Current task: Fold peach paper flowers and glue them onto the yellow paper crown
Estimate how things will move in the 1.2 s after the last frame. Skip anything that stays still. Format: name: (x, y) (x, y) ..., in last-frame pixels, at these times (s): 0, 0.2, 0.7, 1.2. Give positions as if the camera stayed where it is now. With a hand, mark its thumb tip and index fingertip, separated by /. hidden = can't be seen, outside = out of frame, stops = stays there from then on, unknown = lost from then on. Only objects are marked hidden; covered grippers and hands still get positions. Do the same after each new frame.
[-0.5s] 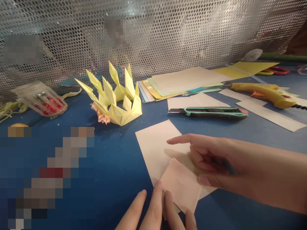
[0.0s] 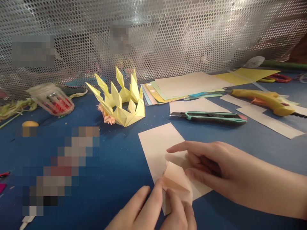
small folded peach paper square: (177, 183) (177, 181) (178, 183) (177, 161)
right hand: (182, 168)/(167, 158) (178, 171)/(168, 164) (177, 169)/(183, 173) (196, 172)/(196, 178)

